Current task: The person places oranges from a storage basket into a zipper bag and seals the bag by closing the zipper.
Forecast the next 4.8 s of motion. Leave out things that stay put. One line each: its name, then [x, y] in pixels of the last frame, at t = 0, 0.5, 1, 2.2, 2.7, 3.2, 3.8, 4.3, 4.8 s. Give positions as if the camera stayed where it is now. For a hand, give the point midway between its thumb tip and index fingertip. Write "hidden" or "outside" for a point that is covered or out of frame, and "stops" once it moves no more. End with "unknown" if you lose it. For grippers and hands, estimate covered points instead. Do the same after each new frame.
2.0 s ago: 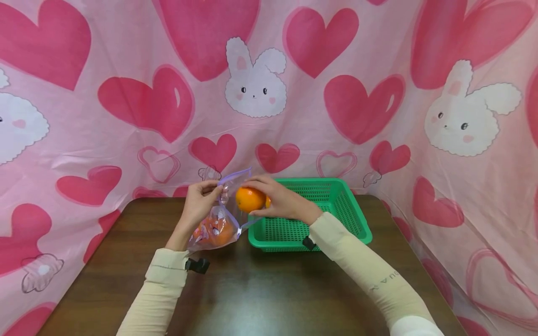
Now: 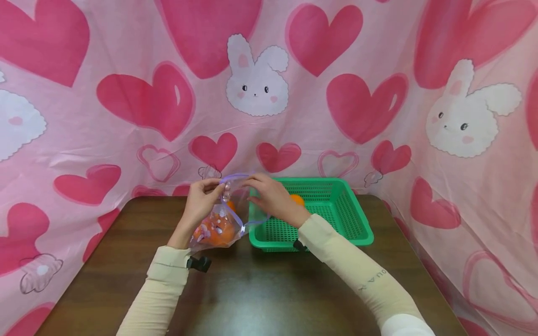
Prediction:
orange: [296, 202] [296, 202] [296, 202] [296, 209] [297, 210] [299, 206] [294, 200] [292, 199] [282, 197]
right hand: [242, 193] [271, 191] [289, 201] [290, 214] [292, 216] [293, 211] [288, 203] [284, 202] [275, 197]

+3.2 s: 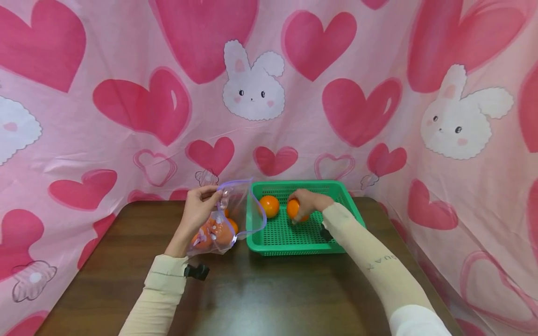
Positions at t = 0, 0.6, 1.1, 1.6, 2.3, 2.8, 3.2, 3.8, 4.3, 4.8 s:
orange: [295, 209] [290, 202] [287, 200] [279, 196] [267, 201] [255, 207] [249, 209] [239, 216] [235, 220] [215, 239]
right hand: [291, 214] [286, 207] [281, 205] [272, 201] [262, 205] [251, 210] [246, 212] [237, 220] [233, 223] [243, 213]

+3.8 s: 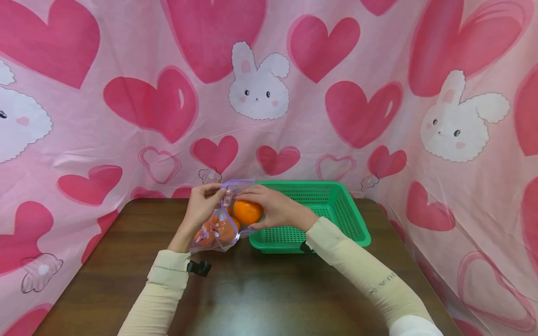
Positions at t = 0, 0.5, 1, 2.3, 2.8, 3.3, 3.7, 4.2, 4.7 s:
orange: [247, 211] [242, 215] [221, 234] [219, 236] stops
right hand: [241, 216] [238, 220] [247, 210] [271, 200] [270, 208] [269, 212] [270, 215] [273, 212] [270, 203]

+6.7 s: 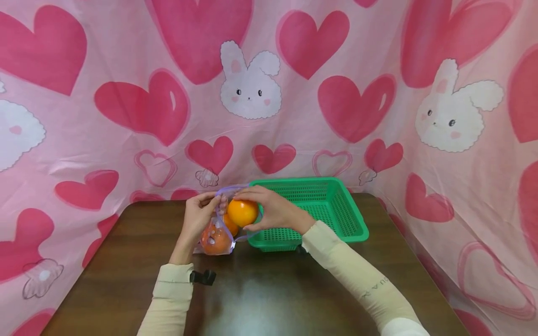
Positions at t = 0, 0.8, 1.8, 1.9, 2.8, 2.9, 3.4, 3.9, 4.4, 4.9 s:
clear printed zipper bag with purple seal: [224, 222] [222, 222] [220, 221] [220, 221] [215, 220] [214, 219] [215, 230] [216, 236] [200, 229] [198, 216]
orange: [216, 240] [215, 238] [214, 239] [214, 239] [214, 238] [214, 237] [216, 252] [220, 256] hidden hidden
orange: [243, 211] [238, 212] [232, 214] [232, 215] [230, 213] [229, 210] [228, 221] [228, 223] [200, 221] [200, 210]
left hand: [218, 196] [218, 194] [215, 195] [216, 194] [206, 192] [201, 188] [217, 183] [224, 191] [153, 181] [142, 190]
right hand: [238, 217] [234, 218] [235, 224] [236, 227] [230, 230] [230, 228] [223, 238] [225, 238] [234, 205] [236, 185]

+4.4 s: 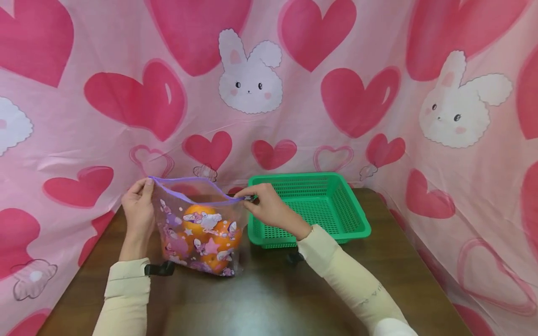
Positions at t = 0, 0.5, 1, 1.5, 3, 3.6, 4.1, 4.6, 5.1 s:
clear printed zipper bag with purple seal: [200, 229] [198, 215] [200, 216] [201, 216] stops
orange: [200, 220] [199, 209] [196, 226] [186, 221] stops
left hand: [150, 179] [138, 189] [138, 198] [139, 189] [145, 180] [148, 182] [158, 182] [186, 183] [187, 184]
right hand: [235, 203] [236, 183] [238, 189] [245, 183] stops

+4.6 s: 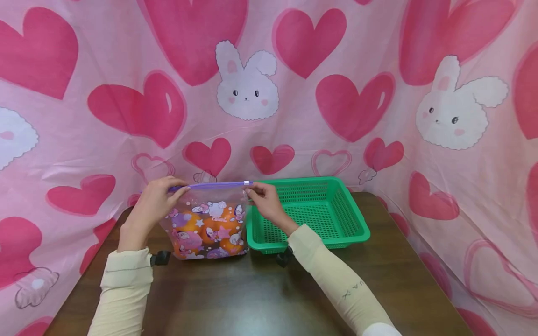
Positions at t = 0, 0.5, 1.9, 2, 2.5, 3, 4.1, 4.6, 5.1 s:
left hand: [185, 189] [186, 190] [214, 190] [214, 190] [214, 191] [229, 189] [239, 187] [237, 188] [228, 187]

